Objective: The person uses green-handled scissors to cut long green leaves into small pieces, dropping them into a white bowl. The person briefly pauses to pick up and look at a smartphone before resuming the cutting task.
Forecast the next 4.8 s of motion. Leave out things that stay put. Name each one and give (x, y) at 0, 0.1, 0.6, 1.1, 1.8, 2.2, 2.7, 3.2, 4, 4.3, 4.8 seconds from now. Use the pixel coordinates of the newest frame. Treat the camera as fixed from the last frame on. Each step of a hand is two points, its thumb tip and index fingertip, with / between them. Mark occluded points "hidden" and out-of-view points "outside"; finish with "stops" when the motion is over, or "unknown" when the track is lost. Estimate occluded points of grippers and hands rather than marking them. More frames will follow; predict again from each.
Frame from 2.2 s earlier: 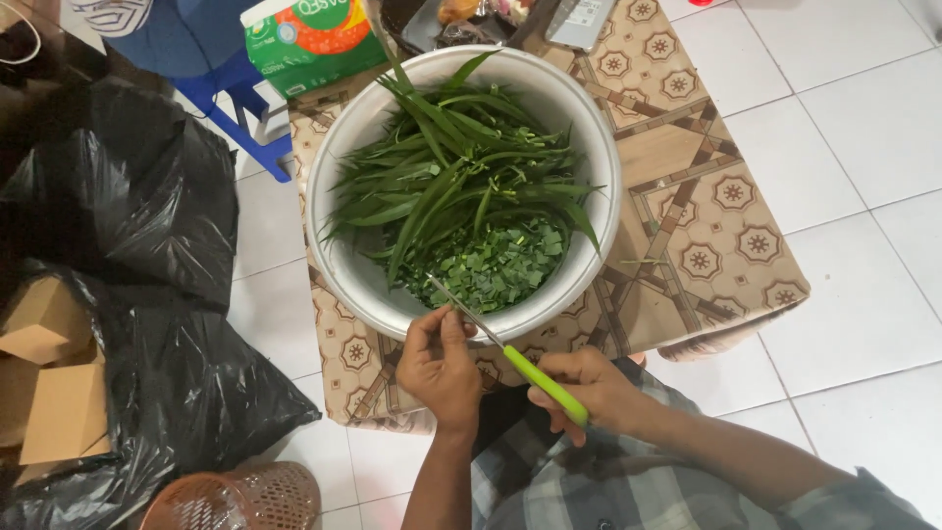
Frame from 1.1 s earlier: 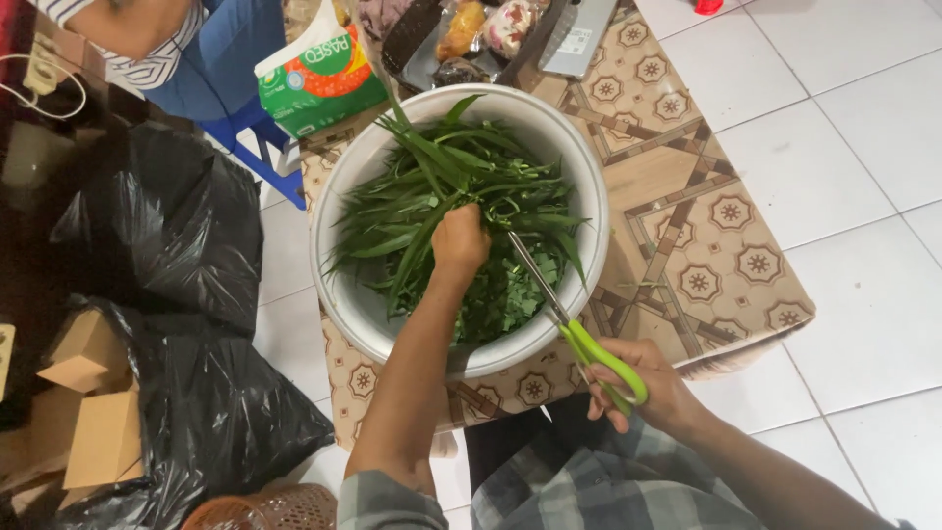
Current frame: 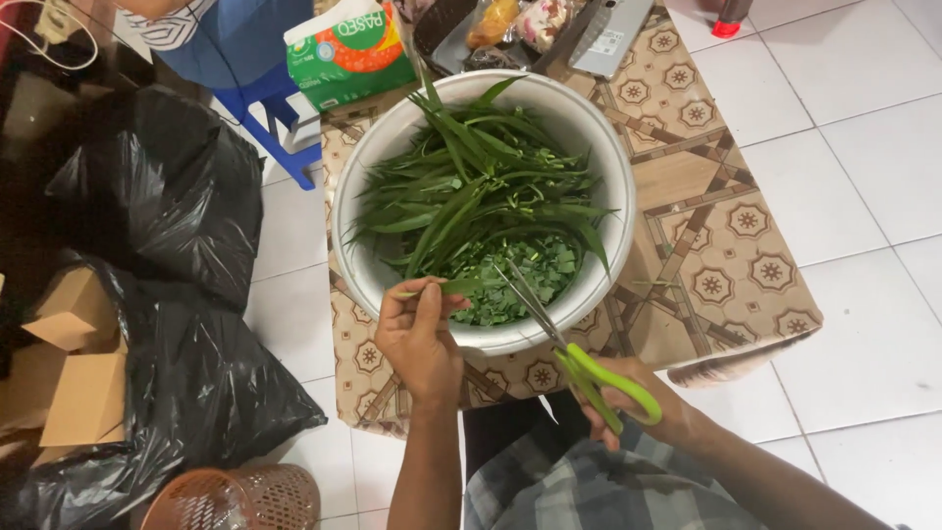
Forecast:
green-handled scissors: (568, 350) (564, 351) (561, 379) (554, 347) (548, 352) (553, 338) (545, 349) (548, 344) (547, 347) (550, 340) (555, 354)
short green leaf: (440, 290) (444, 295) (433, 318) (460, 321) (447, 314) (451, 307) (455, 314) (455, 314) (469, 314) (475, 309) (468, 314)
left hand: (434, 288)/(428, 286) (434, 295)/(429, 293) (414, 325)/(404, 321) (445, 329)/(436, 328) (428, 339)/(421, 340) (433, 328)/(424, 330) (448, 328)/(440, 328) (442, 330)/(438, 323) (455, 333)/(446, 313) (450, 337)/(446, 320) (437, 329)/(445, 322)
right hand: (606, 397)/(569, 396) (598, 398)/(569, 401) (601, 431)/(558, 418) (575, 399)/(555, 397) (569, 404)/(571, 414) (572, 390)/(579, 402) (568, 398)/(571, 412) (571, 397)/(566, 406) (571, 400)/(562, 407) (573, 393)/(573, 406) (585, 402)/(560, 402)

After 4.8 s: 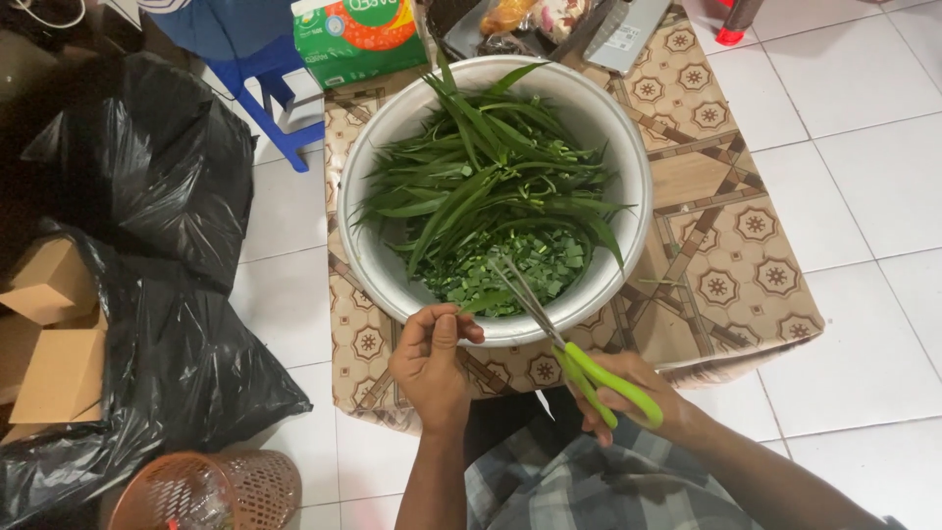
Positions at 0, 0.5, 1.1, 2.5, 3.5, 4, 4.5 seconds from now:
green-handled scissors: (565, 347) (563, 358) (551, 342) (543, 341) (535, 355) (536, 338) (593, 302)
left hand: (446, 316)/(454, 310) (434, 325)/(438, 315) (449, 319)/(452, 309) (468, 308)/(471, 302) (471, 304)/(475, 298) (483, 296)/(487, 293) (489, 217)/(476, 215)
right hand: (596, 397)/(568, 396) (596, 406)/(568, 411) (570, 396)/(568, 405) (562, 393)/(558, 398) (559, 401)/(546, 409) (546, 384)/(558, 397) (609, 343)/(597, 362)

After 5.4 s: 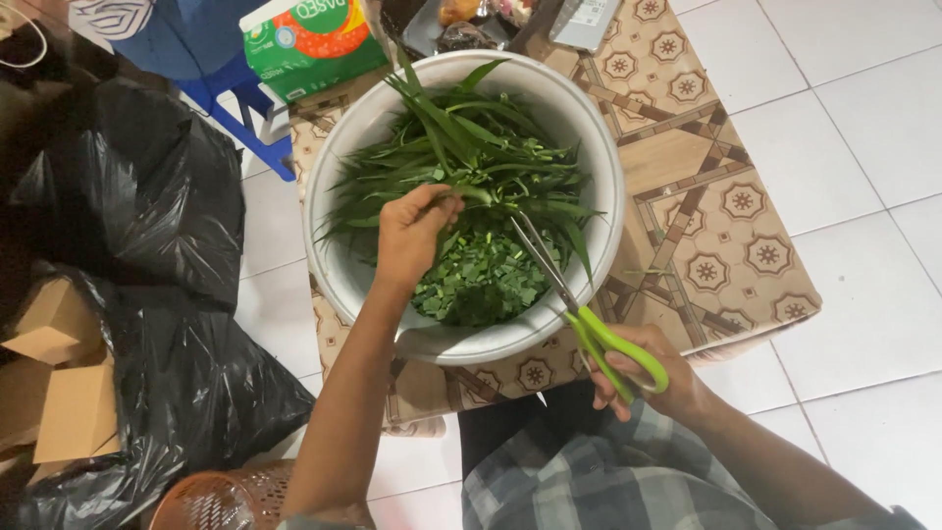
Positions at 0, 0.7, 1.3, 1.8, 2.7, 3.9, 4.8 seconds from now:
green-handled scissors: (578, 314) (569, 322) (538, 349) (548, 348) (561, 383) (564, 400) (555, 374)
long broad green leaf: (464, 193) (388, 212) (388, 315) (380, 336) (363, 370) (356, 382) (389, 390)
left hand: (450, 202)/(457, 196) (410, 215)/(429, 204) (415, 294)/(406, 309) (392, 325)/(378, 317) (374, 351)/(364, 344) (355, 364)/(339, 359) (407, 367)/(403, 349)
right hand: (604, 355)/(585, 372) (593, 364)/(580, 384) (569, 392)/(564, 403) (580, 395)/(565, 401) (597, 439)/(572, 431) (589, 460)/(581, 444) (580, 430)/(582, 436)

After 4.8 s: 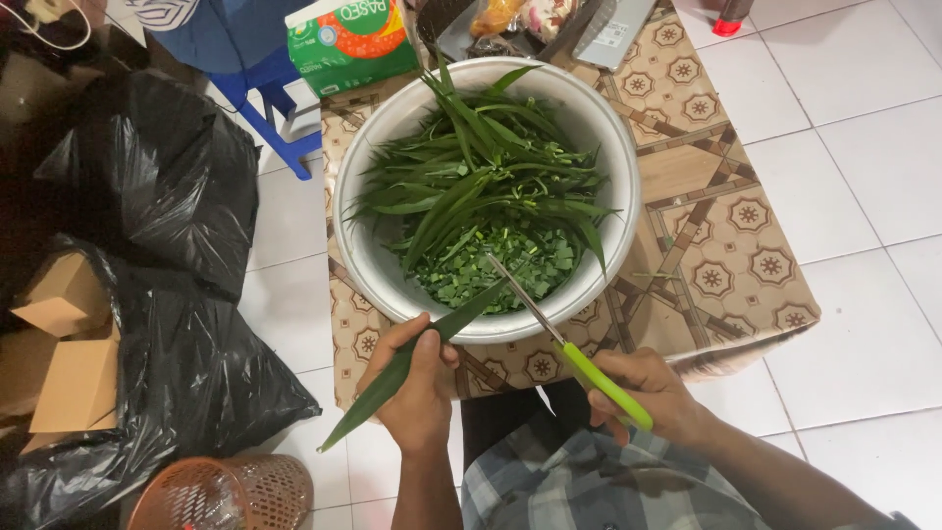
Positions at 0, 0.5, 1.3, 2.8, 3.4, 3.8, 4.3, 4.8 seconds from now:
green-handled scissors: (568, 349) (577, 358) (567, 323) (556, 332) (547, 332) (547, 343) (548, 348) (545, 336)
left hand: (428, 334)/(425, 318) (415, 333)/(411, 320) (432, 326)/(426, 317) (449, 317)/(445, 305) (454, 319)/(451, 307) stops
right hand: (591, 400)/(591, 409) (608, 416)/(579, 408) (585, 374)/(581, 384) (579, 377)/(562, 389) (567, 384)/(562, 396) (575, 391)/(549, 392) (576, 402)/(554, 400) (565, 389)/(563, 397)

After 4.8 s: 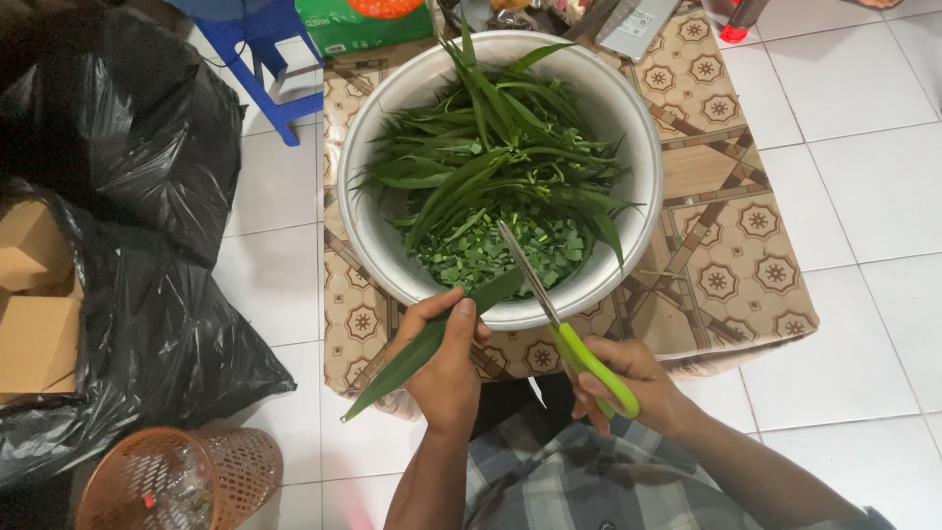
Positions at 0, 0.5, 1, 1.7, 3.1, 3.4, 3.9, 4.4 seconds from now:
left hand: (464, 302)/(461, 294) (460, 300)/(457, 291) (469, 300)/(465, 292) (462, 302)/(461, 291) (472, 298)/(470, 288) (468, 298)/(465, 287) (474, 296)/(472, 286) (481, 294)/(479, 284)
right hand: (580, 381)/(574, 389) (597, 395)/(564, 394) (573, 385)/(574, 396) (608, 392)/(562, 379) (567, 383)/(566, 393) (588, 392)/(556, 388) (565, 386)/(559, 389) (574, 388)/(546, 388)

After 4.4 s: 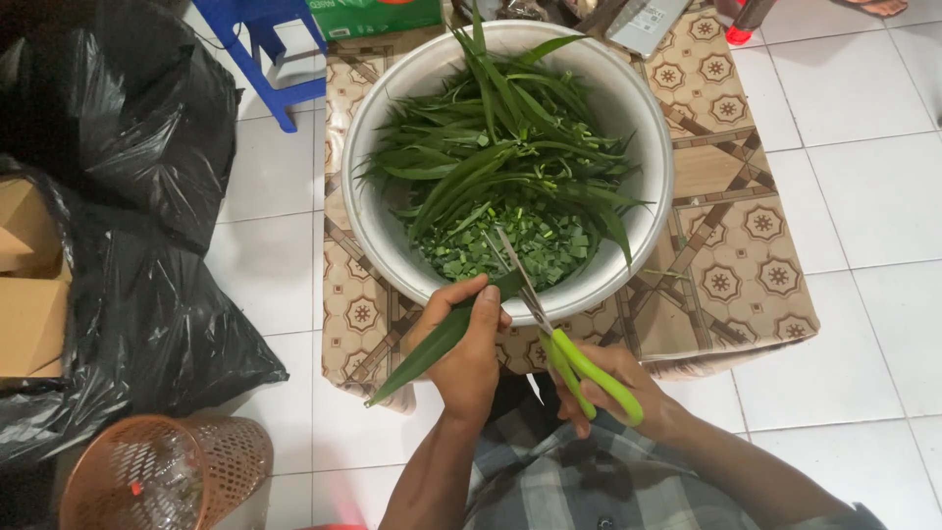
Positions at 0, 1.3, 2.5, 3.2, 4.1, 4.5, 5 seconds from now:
green-handled scissors: (552, 334) (593, 274) (578, 240) (598, 216) (590, 343) stops
long broad green leaf: (442, 336) (443, 328) (494, 313) (487, 300) (472, 283) (478, 286) (479, 292)
left hand: (488, 289)/(485, 279) (485, 284)/(496, 277) (486, 306)/(493, 271) (437, 336)/(444, 326) (413, 327)/(419, 316) (420, 328)/(426, 319) (420, 330)/(426, 321)
right hand: (580, 386)/(549, 386) (566, 345)/(568, 319) (538, 300)/(557, 270) (566, 286)/(573, 274) (609, 398)/(597, 392) (621, 404)/(599, 396) (614, 397)/(601, 399)

